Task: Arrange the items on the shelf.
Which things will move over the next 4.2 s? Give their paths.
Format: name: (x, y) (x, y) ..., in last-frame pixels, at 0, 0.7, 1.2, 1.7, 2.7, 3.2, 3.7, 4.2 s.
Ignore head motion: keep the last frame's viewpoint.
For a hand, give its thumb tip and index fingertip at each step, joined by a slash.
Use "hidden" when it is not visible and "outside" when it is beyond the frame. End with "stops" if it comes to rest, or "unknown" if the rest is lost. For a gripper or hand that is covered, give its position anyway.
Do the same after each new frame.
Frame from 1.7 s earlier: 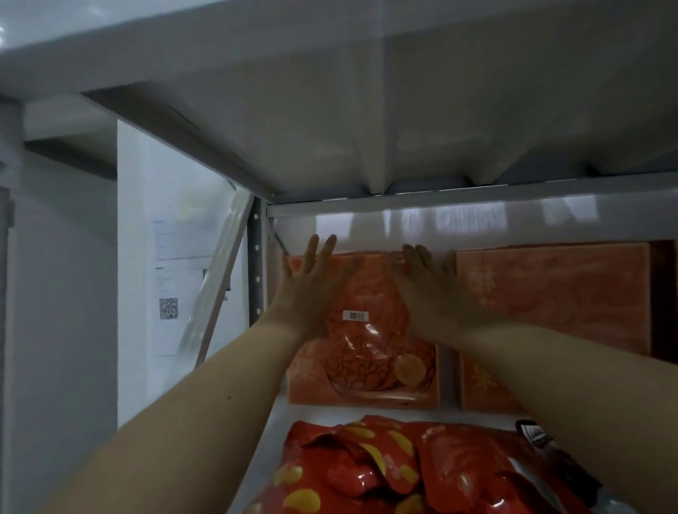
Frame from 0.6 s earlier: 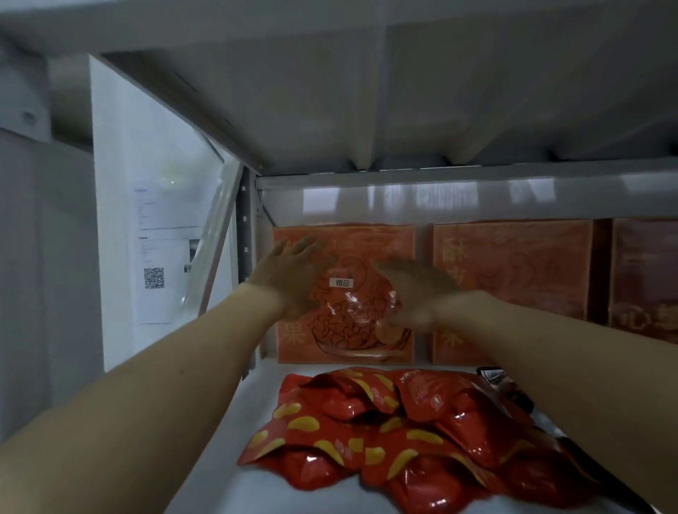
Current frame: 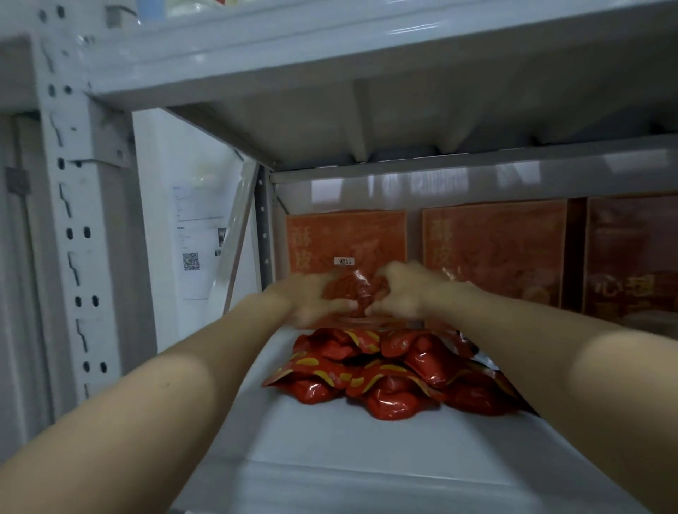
red pouch with yellow chestnut print: (339, 342) (339, 333) (329, 282) (334, 263) (352, 254) (357, 255) (359, 251) (375, 240)
red pouch with yellow chestnut print: (309, 377) (309, 377) (309, 377) (309, 377) (312, 370) (317, 368) (323, 355) (306, 312)
left hand: (360, 302)/(351, 268) (337, 314)/(312, 288) (315, 286)/(295, 271) (341, 289)/(310, 252) (339, 361)/(313, 322) (341, 362)/(315, 326) (341, 352)/(310, 302) (328, 320)/(297, 294)
right hand: (361, 311)/(371, 285) (377, 303)/(393, 287) (329, 287)/(359, 269) (333, 274)/(359, 244) (352, 275)/(374, 251) (354, 275)/(377, 251) (356, 272)/(381, 247) (367, 258)/(393, 239)

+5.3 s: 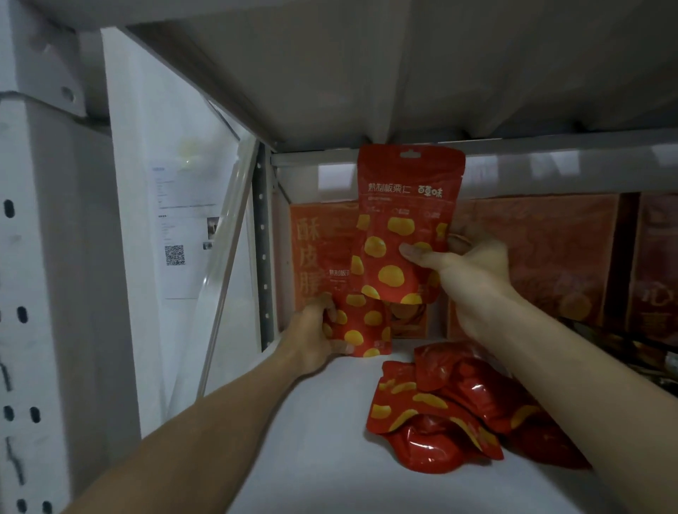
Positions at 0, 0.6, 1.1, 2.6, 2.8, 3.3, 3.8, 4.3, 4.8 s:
red pouch with yellow chestnut print: (405, 225) (366, 254) (342, 312) (349, 309) (369, 304) stops
red pouch with yellow chestnut print: (357, 302) (354, 335) hidden hidden hidden hidden hidden hidden hidden
red pouch with yellow chestnut print: (429, 419) (429, 419) (429, 419) (429, 419) (429, 419) (429, 419) (438, 423) (447, 419) (449, 406)
red pouch with yellow chestnut print: (471, 382) (471, 382) (471, 382) (471, 382) (471, 382) (471, 382) (488, 383) (457, 350) (476, 322)
left hand: (361, 329)/(338, 311) (341, 320)/(330, 267) (343, 354)/(340, 318) (352, 357)/(338, 309) (337, 359)/(325, 314) (422, 381)/(378, 343) (454, 410)/(406, 352) (440, 421)/(409, 336) (448, 433)/(419, 329)
right hand: (397, 246)/(422, 226) (366, 276)/(386, 242) (358, 355)/(371, 315) (382, 360)/(398, 309) (398, 350)/(423, 309) (445, 337)/(490, 332) (444, 344)/(494, 320) (451, 339)/(497, 298) (463, 331)/(515, 277)

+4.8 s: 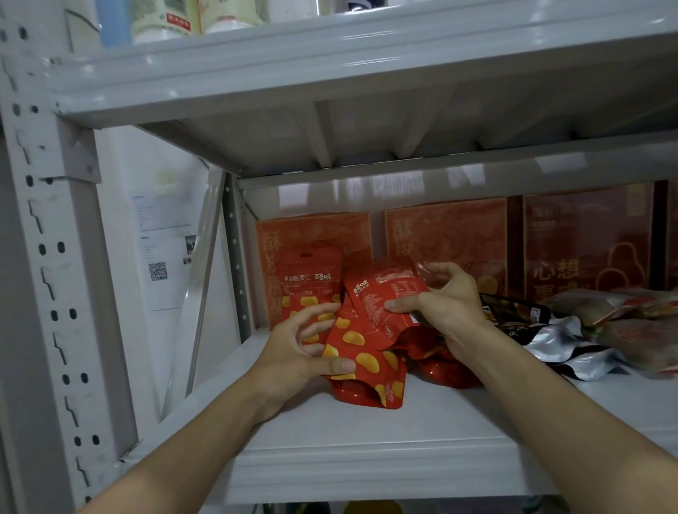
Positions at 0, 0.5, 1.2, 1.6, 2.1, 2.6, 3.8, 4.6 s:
red pouch with yellow chestnut print: (362, 355) (357, 340) (338, 328) (306, 321) (298, 315) (297, 312) (277, 293) hidden
red pouch with yellow chestnut print: (388, 300) (385, 288) (365, 284) (354, 293) (348, 286) (349, 286) (318, 290) (299, 304)
left hand: (357, 368)/(346, 307) (347, 372)/(333, 294) (338, 372)/(311, 280) (318, 364)/(289, 276) (308, 354)/(283, 276) (311, 345)/(283, 275) (345, 343)/(315, 273) (302, 339)/(294, 303)
right hand: (377, 306)/(419, 266) (378, 299)/(427, 243) (362, 309)/(404, 239) (355, 319)/(379, 272) (350, 310)/(379, 276) (350, 309)/(380, 276) (340, 291)/(336, 269) (308, 323)/(330, 300)

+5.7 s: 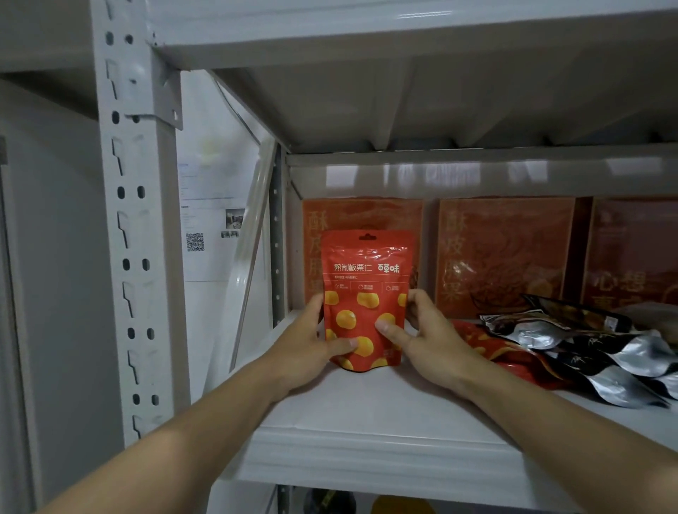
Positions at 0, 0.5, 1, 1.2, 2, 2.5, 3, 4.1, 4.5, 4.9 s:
red pouch with yellow chestnut print: (509, 357) (509, 357) (509, 357) (509, 357) (509, 357) (509, 357) (509, 357) (500, 344) (501, 317) (534, 302)
left hand: (362, 338)/(347, 288) (358, 339)/(348, 290) (359, 333)/(349, 292) (359, 333)/(349, 301) (336, 349)/(307, 331) (403, 403)/(373, 361) (506, 396)/(458, 345) (508, 360)/(484, 326) (501, 351)/(482, 311) (521, 359)/(483, 304)
right hand: (377, 317)/(387, 294) (377, 317)/(387, 293) (377, 313)/(385, 294) (375, 315)/(380, 299) (393, 348)/(403, 339) (467, 411)/(485, 386) (539, 394)/(544, 371) (510, 340)/(512, 360) (510, 339)/(515, 319) (536, 339)/(550, 299)

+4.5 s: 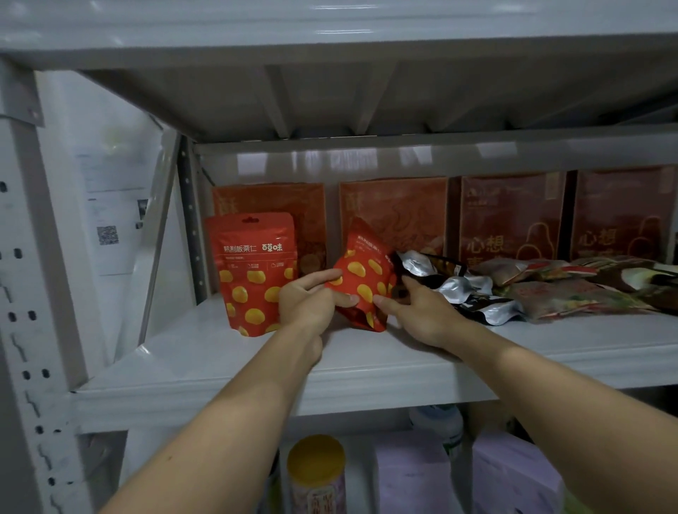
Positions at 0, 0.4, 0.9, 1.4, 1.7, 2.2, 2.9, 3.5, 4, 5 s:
red pouch with yellow chestnut print: (362, 278) (383, 263) (380, 255) (291, 265) (251, 282) (254, 283) (255, 283) (252, 282) (247, 286) (247, 286)
left hand: (361, 304)/(347, 274) (374, 308)/(348, 268) (382, 302)/(354, 240) (287, 317)/(258, 250) (250, 333)/(225, 278) (251, 335)/(245, 300) (246, 332)/(241, 301) (238, 342)/(225, 308) (198, 374)/(191, 359) (454, 354)/(418, 305)
right hand: (371, 294)/(385, 279) (389, 292)/(405, 261) (387, 290)/(399, 267) (300, 301)/(320, 285) (262, 310)/(280, 294) (269, 347)/(267, 314) (270, 344)/(265, 319) (257, 353)/(289, 307) (275, 386)/(314, 349) (515, 388)/(511, 321)

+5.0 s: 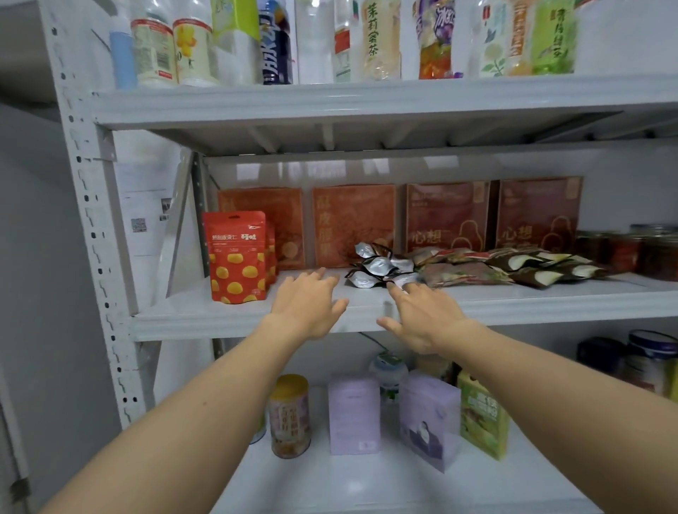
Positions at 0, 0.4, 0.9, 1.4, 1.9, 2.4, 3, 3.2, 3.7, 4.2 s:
brown and white chestnut pouch: (368, 251) (368, 251) (368, 251) (365, 256) (358, 236) (370, 224) (378, 220) (379, 219) (383, 215) (387, 209)
brown and white chestnut pouch: (379, 265) (379, 265) (379, 265) (379, 265) (379, 265) (379, 265) (379, 265) (377, 263) (369, 252) (363, 240)
left hand: (346, 295)/(336, 270) (356, 271)/(347, 247) (359, 241)/(347, 240) (360, 246)/(359, 250) (348, 249)/(342, 233) (359, 244)/(349, 230) (368, 258)/(354, 252) (370, 256)/(359, 256) (362, 250)/(351, 236) (353, 246)/(353, 226)
right hand: (377, 314)/(391, 280) (381, 285)/(393, 263) (372, 241)/(388, 254) (369, 247)/(376, 256) (364, 241)/(375, 252) (370, 234)/(376, 224) (380, 226)/(384, 218) (380, 225)/(385, 217) (383, 222)/(387, 215) (386, 216)/(391, 210)

